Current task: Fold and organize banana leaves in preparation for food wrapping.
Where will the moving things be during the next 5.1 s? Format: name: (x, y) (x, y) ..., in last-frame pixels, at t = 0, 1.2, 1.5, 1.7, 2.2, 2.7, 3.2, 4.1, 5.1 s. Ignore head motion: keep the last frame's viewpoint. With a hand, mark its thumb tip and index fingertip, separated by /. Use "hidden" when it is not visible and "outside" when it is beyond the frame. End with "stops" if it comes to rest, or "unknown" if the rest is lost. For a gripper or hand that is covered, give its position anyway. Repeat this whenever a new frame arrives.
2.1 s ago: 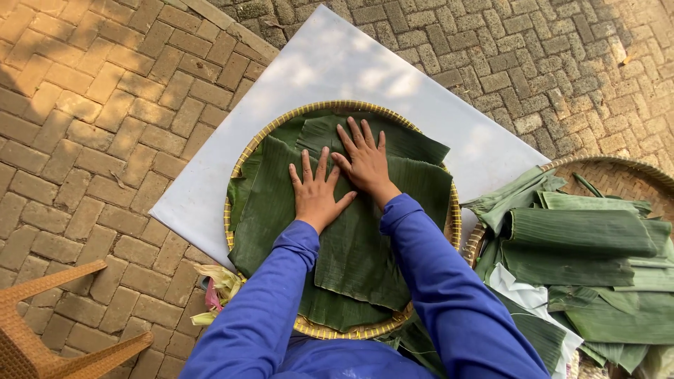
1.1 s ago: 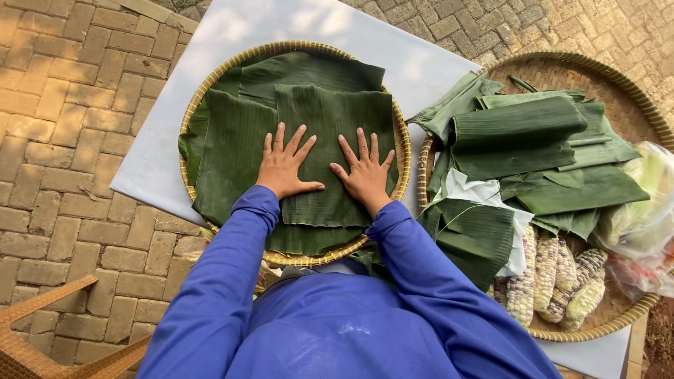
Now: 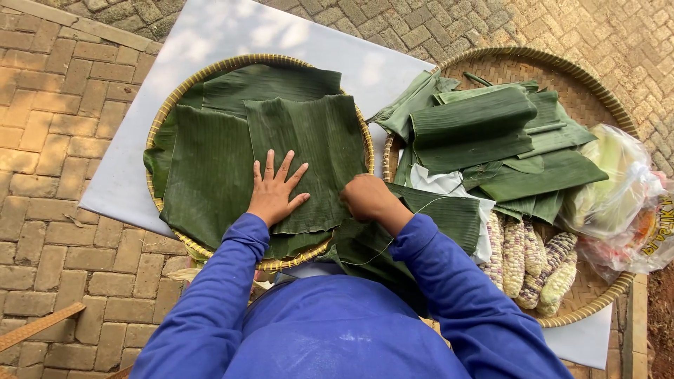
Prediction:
folded glossy dark banana leaf: (471, 128) (471, 128) (471, 128) (471, 128) (480, 122) (535, 200) (534, 112) (370, 168) (447, 278)
ribbed dark banana leaf with loose fiber: (432, 223) (432, 223) (432, 223) (432, 223) (432, 223) (432, 223) (431, 237) (435, 250) (435, 250)
stack of cut banana leaves: (535, 163) (535, 163) (535, 163) (535, 163) (535, 163) (535, 163) (535, 163) (535, 163) (505, 109)
left hand: (308, 194)/(305, 163) (327, 195)/(318, 160) (384, 207)/(391, 174) (397, 207)/(407, 175) (393, 197)/(404, 171) (404, 200)/(420, 177) (390, 206)/(402, 191) (358, 163)/(371, 154) (428, 171)/(431, 149)
right hand: (351, 202)/(345, 197) (558, 191)/(554, 183) (574, 197)/(574, 187) (547, 156)/(556, 142) (488, 120)/(476, 116) (569, 213)/(562, 198) (584, 106)/(597, 100) (556, 188)/(586, 200) (476, 152)/(516, 122)

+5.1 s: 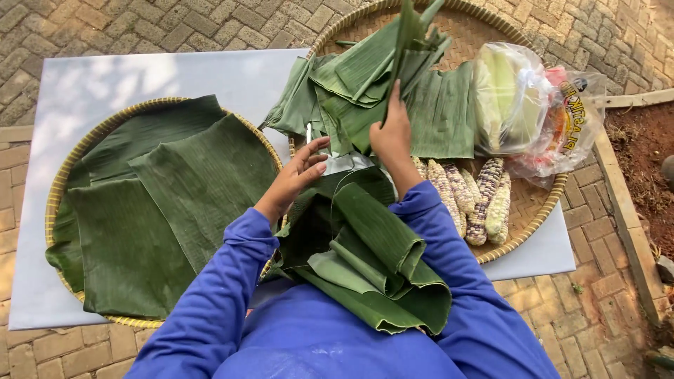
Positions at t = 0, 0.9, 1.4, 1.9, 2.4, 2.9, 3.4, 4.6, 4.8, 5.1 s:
folded glossy dark banana leaf: (384, 263) (400, 274) (378, 277) (333, 271) (350, 266) (334, 280) (366, 288) (350, 266) stops
ribbed dark banana leaf with loose fiber: (326, 211) (326, 211) (362, 206) (299, 225) (343, 194) (313, 227) (328, 224) stops
crumpled white plastic bag: (345, 164) (345, 164) (345, 164) (345, 164) (388, 168) (359, 234) (367, 247) stops
stack of cut banana leaves: (379, 74) (417, 107) (417, 107) (417, 107) (417, 107) (417, 107) (417, 107) (420, 85) (410, 76) (414, 74)
left hand: (325, 169)/(327, 142) (337, 288)/(366, 250) (339, 273)/(345, 263) (282, 279)/(278, 271) (300, 250)/(297, 243) (305, 260)/(338, 230) (308, 263)/(338, 235) (325, 132)/(327, 118) (343, 133)/(346, 117) (336, 130)/(340, 116)
right hand: (381, 122)/(404, 78) (465, 145)/(478, 125) (395, 255)/(414, 223) (338, 319)/(325, 290) (387, 191)/(376, 161) (338, 269)/(331, 260) (413, 167)/(383, 136) (463, 140)/(434, 124) (396, 112)/(392, 74) (353, 120)/(351, 69)

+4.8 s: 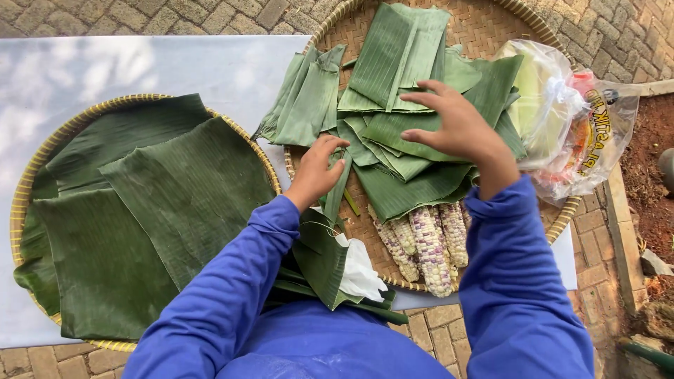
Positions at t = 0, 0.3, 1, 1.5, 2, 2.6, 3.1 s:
stack of cut banana leaves: (421, 105) (421, 93) (461, 82) (467, 80) (466, 76) (466, 82) (411, 106)
bunch of small dark banana leaf pieces: hidden hidden (370, 98) (370, 98) (374, 114) (357, 110) (216, 201)
left hand: (342, 162)/(346, 143) (333, 155)/(338, 138) (361, 134)/(358, 118) (388, 97)/(378, 88) (399, 111)/(381, 102) (363, 105)/(353, 91) (200, 201)/(146, 157)
right hand: (404, 145)/(401, 101) (351, 140)/(349, 81) (478, 109)/(479, 97) (476, 112)/(478, 96) (467, 123)/(470, 103) (468, 123)/(470, 103) (353, 168)/(350, 137)

